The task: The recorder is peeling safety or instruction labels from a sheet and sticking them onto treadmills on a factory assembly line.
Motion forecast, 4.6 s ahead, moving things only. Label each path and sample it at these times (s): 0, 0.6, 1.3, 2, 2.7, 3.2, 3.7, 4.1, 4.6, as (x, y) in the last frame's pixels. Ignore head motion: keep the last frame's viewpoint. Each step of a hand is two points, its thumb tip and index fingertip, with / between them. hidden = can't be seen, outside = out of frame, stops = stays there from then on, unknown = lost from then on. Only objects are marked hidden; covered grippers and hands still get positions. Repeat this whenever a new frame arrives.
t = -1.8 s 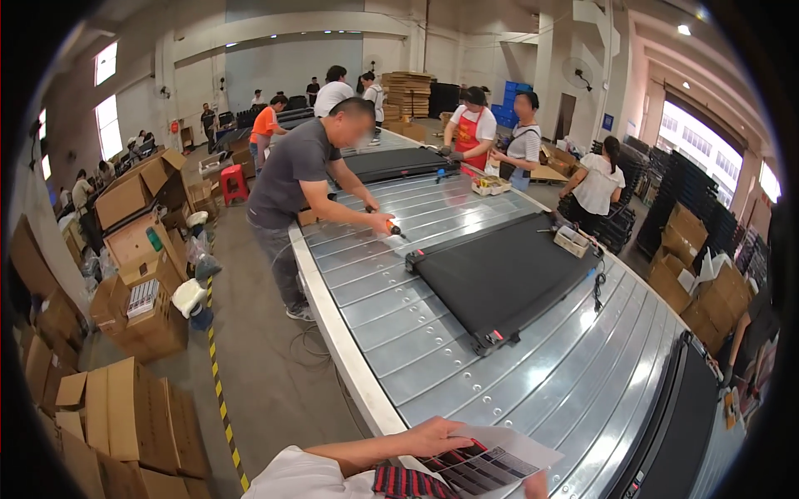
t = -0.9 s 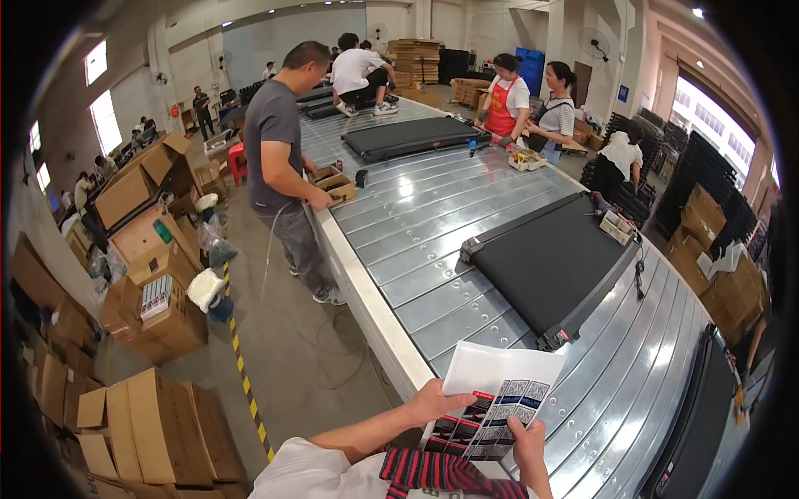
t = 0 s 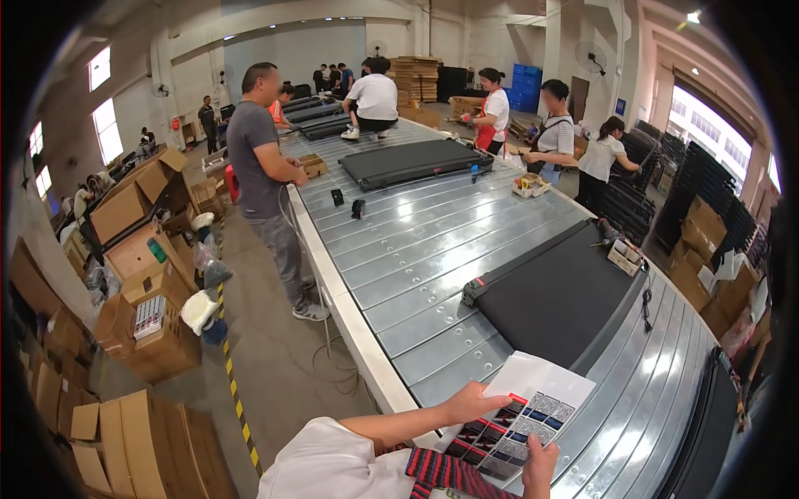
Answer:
bunch of label sheets: (519, 415) (520, 401) (509, 371) (511, 373) (495, 373) (485, 344) (479, 342) (490, 344) (478, 335)
left hand: (507, 401)/(510, 397) (505, 379)/(506, 381) (498, 342)/(503, 349) (517, 356)/(522, 360) (509, 360)/(515, 360) (495, 351)/(495, 356) (488, 330)/(492, 344) (498, 333)/(499, 339) (497, 331)/(498, 342)
right hand: (531, 437)/(535, 425) (524, 429)/(532, 419) (525, 420)/(525, 417) (530, 376)/(536, 370) (523, 354)/(529, 352) (494, 362)/(499, 359) (495, 356)/(495, 356) (497, 344)/(499, 336) (471, 344)/(473, 336)

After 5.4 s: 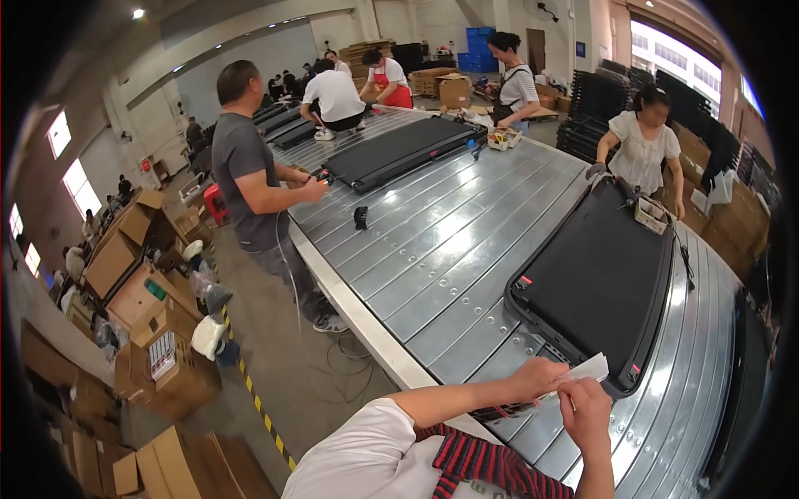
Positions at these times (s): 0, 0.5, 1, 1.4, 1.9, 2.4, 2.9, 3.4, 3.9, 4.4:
bunch of label sheets: (549, 384) (590, 388) (595, 390) (594, 403) (589, 386) (599, 370) (597, 375) stops
red and black warning sticker: hidden (689, 361) (673, 365) (664, 367) (654, 369) (634, 362) stops
left hand: (565, 387)/(557, 379) (602, 388)/(592, 384) (597, 368)/(592, 362) (598, 379)/(597, 372) (590, 377)/(599, 377) (617, 364)/(621, 364) (616, 366)/(619, 367) stops
right hand: (564, 394)/(566, 388) (652, 403)/(677, 374) (626, 400)/(632, 382) (625, 407)/(631, 394) (658, 374)/(657, 377) (641, 361)/(642, 365) (640, 363)/(640, 365) (640, 362)/(641, 365) (640, 364)/(640, 367) (639, 366)/(654, 359)

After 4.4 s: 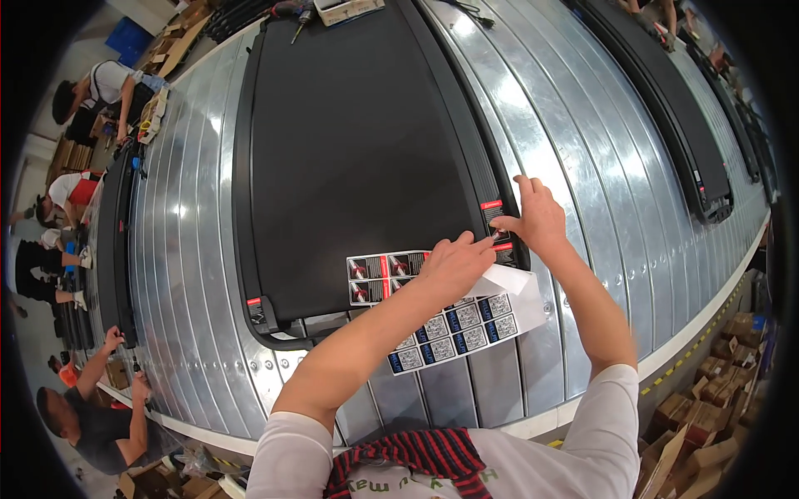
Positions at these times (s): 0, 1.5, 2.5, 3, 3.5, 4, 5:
bunch of label sheets: (446, 314) (214, 474) (197, 447) (204, 476) outside (260, 490) (243, 454)
red and black warning sticker: (494, 218) (519, 209) stops
left hand: (476, 269)/(482, 264) (192, 468)/(194, 455) (188, 449)/(191, 437) (203, 476)/(201, 461) outside/(215, 497) (255, 490)/(248, 463) (235, 434)/(242, 412)
right hand: (503, 217)/(518, 189) (217, 460)/(184, 455) (205, 453)/(192, 442) (211, 484)/(194, 477) outside (269, 494)/(256, 496) (247, 481)/(239, 478)

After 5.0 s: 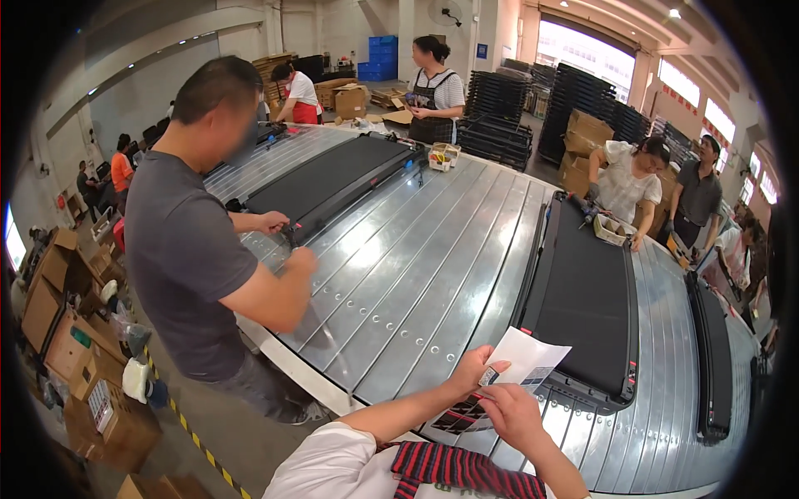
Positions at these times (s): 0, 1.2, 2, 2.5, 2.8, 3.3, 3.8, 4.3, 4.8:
bunch of label sheets: (506, 378) (476, 407) (475, 403) (491, 359) (494, 359) (493, 358) (492, 357) (493, 358) (477, 357)
white and blue QR code sticker: hidden hidden (567, 345) (541, 318) (537, 316) stops
left hand: (510, 364)/(507, 360) (492, 403)/(489, 393) (478, 391)/(482, 391) (496, 350)/(503, 349) (500, 350)/(508, 348) (503, 350)/(509, 349) (502, 348)/(507, 348) (507, 347)/(509, 346) (480, 363)/(484, 362)
right hand: (486, 400)/(491, 391) (507, 413)/(517, 381) (559, 361)/(557, 363) (537, 332)/(536, 336) stops

